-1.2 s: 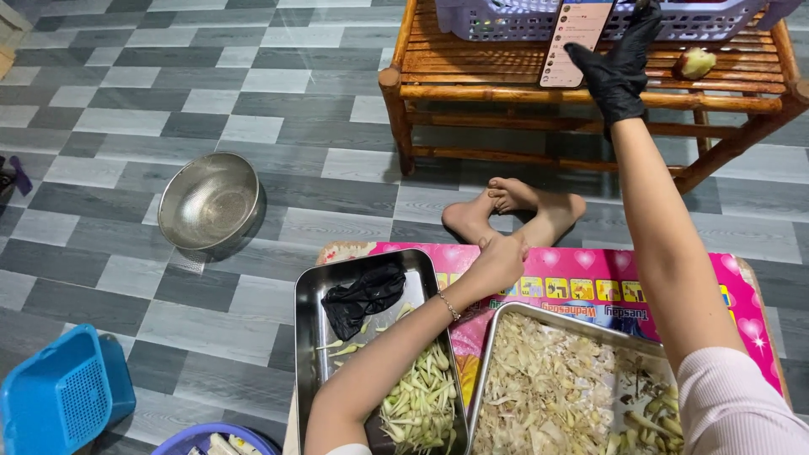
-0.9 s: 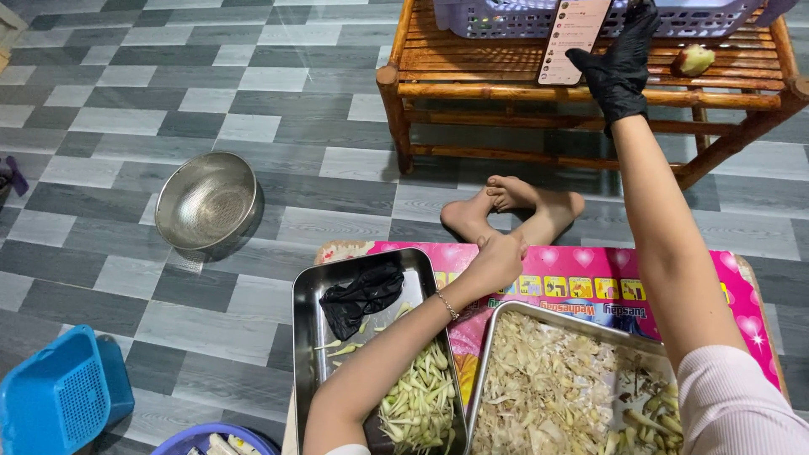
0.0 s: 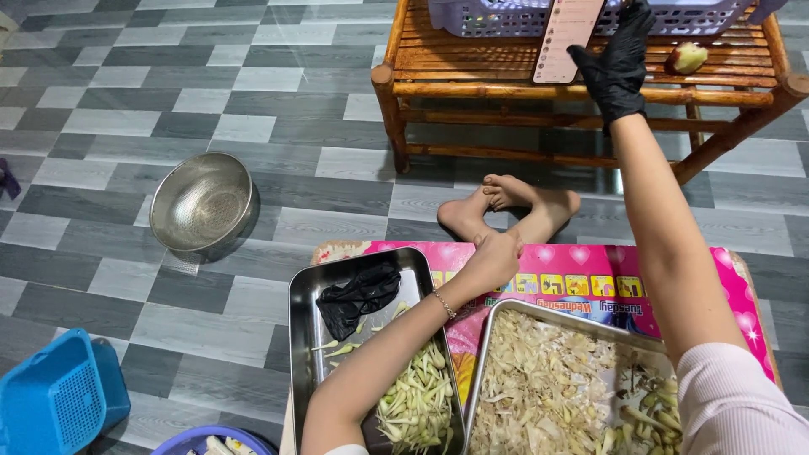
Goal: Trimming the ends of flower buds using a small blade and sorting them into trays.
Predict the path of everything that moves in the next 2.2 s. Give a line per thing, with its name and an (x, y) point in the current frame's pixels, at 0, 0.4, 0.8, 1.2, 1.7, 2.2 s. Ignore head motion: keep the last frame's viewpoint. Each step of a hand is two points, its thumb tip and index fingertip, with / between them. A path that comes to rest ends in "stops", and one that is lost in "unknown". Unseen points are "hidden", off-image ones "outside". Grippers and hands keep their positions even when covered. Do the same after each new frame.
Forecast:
small knife with yellow handle: hidden (619, 10) (647, 15) (643, 22) (591, 27) (615, 24)
right hand: (572, 47)/(634, 6) (562, 57)/(619, 8) (589, 33)/(638, 6) (595, 40)/(625, 20) (543, 73)/(584, 40) (557, 43)/(613, 17)

